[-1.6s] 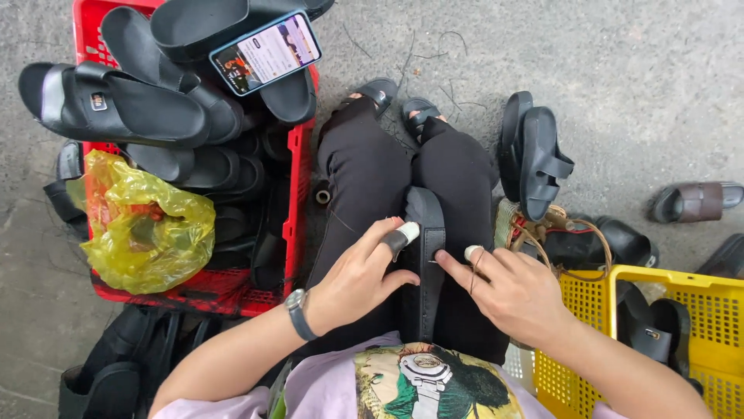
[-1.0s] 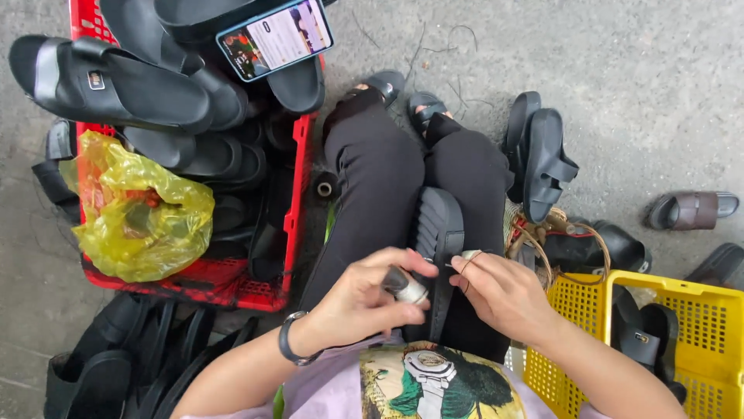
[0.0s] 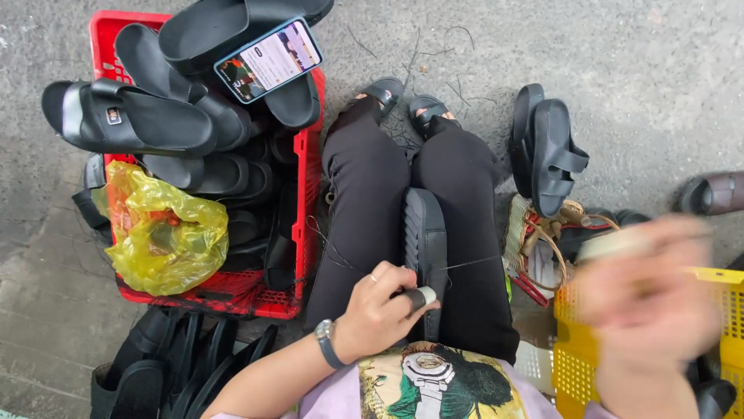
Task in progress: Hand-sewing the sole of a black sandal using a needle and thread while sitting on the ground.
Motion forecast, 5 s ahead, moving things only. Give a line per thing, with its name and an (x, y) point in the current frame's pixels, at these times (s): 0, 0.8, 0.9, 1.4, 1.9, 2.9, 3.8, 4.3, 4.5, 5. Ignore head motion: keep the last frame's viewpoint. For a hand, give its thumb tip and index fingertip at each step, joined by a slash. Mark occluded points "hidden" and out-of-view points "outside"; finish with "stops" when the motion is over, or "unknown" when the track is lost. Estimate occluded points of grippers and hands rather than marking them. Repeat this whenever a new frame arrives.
wooden-handled sewing awl: (622, 274) (469, 296) (458, 272) (454, 263) (450, 266) (528, 251) (457, 260) (456, 256) (444, 254) (450, 255)
black sewing thread: (474, 262) (401, 218) (382, 225) (345, 216) (411, 258) (470, 234) (388, 238) (341, 218) (342, 220) (409, 246)
left hand: (433, 301)/(413, 303) (362, 109)/(389, 146) (333, 133)/(331, 154) (414, 275)/(401, 241) (400, 298)/(406, 278) (431, 292)/(399, 252) (346, 209)/(351, 189) (411, 271)/(404, 233) (414, 269)/(404, 232) (410, 264)/(402, 238)
right hand: (646, 267)/(641, 237) (460, 277)/(446, 271) (464, 280)/(447, 259) (465, 270)/(436, 246) (449, 274)/(444, 249) (517, 280)/(544, 263) (467, 266)/(441, 246) (472, 267)/(437, 241) (447, 264)/(436, 244) (447, 267)/(447, 245)

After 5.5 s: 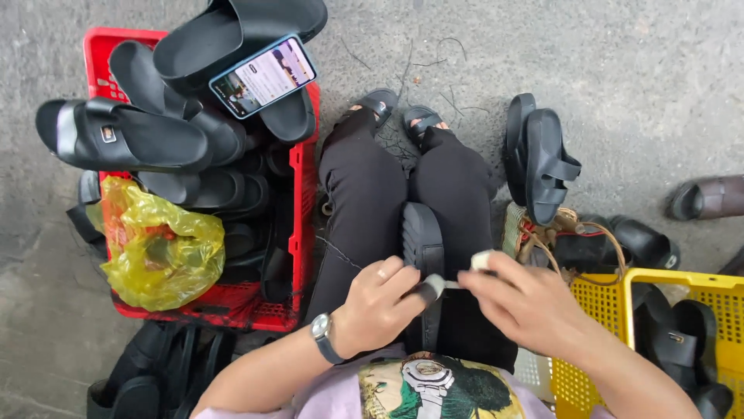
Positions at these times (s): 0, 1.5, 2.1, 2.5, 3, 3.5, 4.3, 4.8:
wooden-handled sewing awl: (467, 285) (462, 258) (438, 252) (445, 258) (516, 257) (595, 234) (465, 279) (458, 248)
black sewing thread: (342, 253) (345, 224) (381, 242) (406, 254) (456, 256) (476, 248) (460, 220) (448, 248)
left hand: (424, 287)/(430, 285) (425, 276)/(397, 256) (426, 272)/(402, 236) (398, 294)/(408, 265) (422, 269)/(420, 260) (424, 290)/(408, 275) (419, 263)/(385, 255) (419, 263)/(387, 255)
right hand: (488, 292)/(464, 272) (472, 263)/(436, 249) (445, 261)/(424, 242) (445, 266)/(441, 244) (522, 271)/(479, 249) (574, 240)/(581, 230) (448, 283)/(441, 265) (457, 250)/(444, 230)

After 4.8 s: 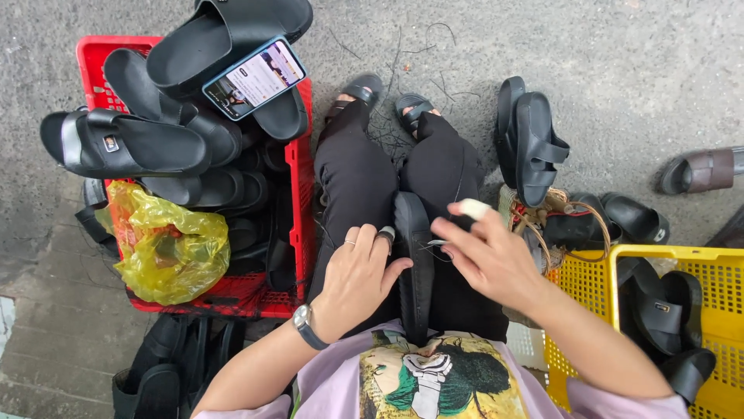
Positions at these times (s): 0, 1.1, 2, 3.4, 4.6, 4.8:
wooden-handled sewing awl: (451, 244) (445, 245) (435, 246) (431, 244) (453, 270) (450, 261)
black sewing thread: (442, 244) (379, 236) hidden (391, 252) (411, 261) (391, 250)
left hand: (414, 260)/(382, 253) (367, 221)/(362, 199) (405, 259)/(379, 250) (395, 263)/(384, 238) (403, 257)/(379, 260) (370, 216)/(390, 229)
right hand: (451, 246)/(436, 227) (454, 251)/(422, 239) (440, 253)/(422, 237) (437, 253)/(412, 238) (435, 266)/(427, 270) (433, 266)/(427, 269)

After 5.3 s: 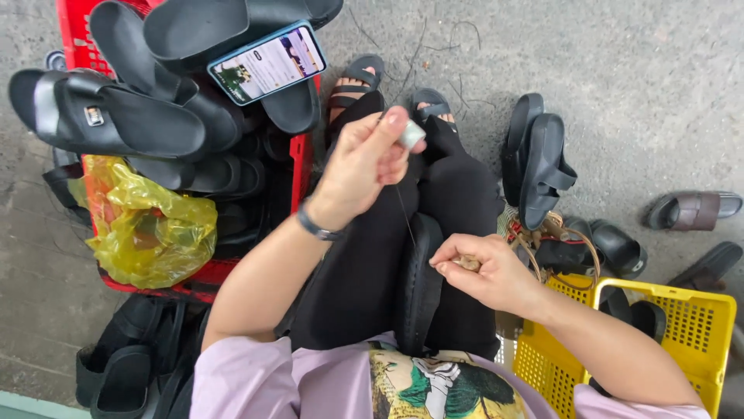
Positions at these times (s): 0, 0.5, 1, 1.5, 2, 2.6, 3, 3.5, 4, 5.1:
black sandal with stitched sole: (418, 284) (419, 283) (417, 286) (410, 282) (420, 280) (416, 282) (413, 282) (412, 278) (428, 278) (431, 266)
wooden-handled sewing awl: (464, 263) (460, 267) (457, 267) (450, 260) (467, 268) (464, 261) (445, 257) (491, 289) (450, 259) hidden
black sewing thread: (405, 214) (408, 228) (412, 242) (415, 256) (412, 254) (408, 252) (406, 251) (446, 262) (421, 255) (453, 259)
left hand: (396, 110)/(410, 138) (425, 273)/(402, 248) (427, 273)/(406, 245) (417, 292)/(405, 280) (410, 278)/(410, 260) (415, 266)/(405, 263) (407, 256)/(395, 249) (414, 268)/(398, 263) (420, 268)/(389, 279) (410, 265)/(370, 248)
right hand: (443, 263)/(435, 267) (467, 273)/(439, 251) (462, 274)/(440, 250) (449, 267)/(443, 251) (478, 282)/(450, 253) (471, 274)/(443, 253) (441, 262)/(438, 246) (503, 305)/(462, 270) (455, 250)/(453, 243) (494, 277)/(491, 283)

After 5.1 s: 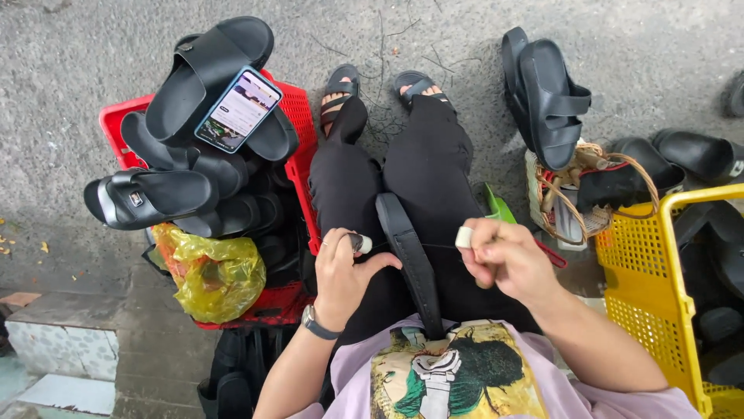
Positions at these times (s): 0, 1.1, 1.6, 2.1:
black sewing thread: (438, 246) (420, 201) (389, 220) (391, 235)
small metal thread snips: hidden (518, 233) (465, 246) (414, 231)
left hand: (405, 262)/(361, 258) (385, 235)/(376, 228) (397, 237)/(381, 233) (393, 237)/(381, 233)
right hand: (484, 252)/(486, 258) (524, 252)/(523, 237) (488, 251)/(470, 228) (415, 233)/(407, 216)

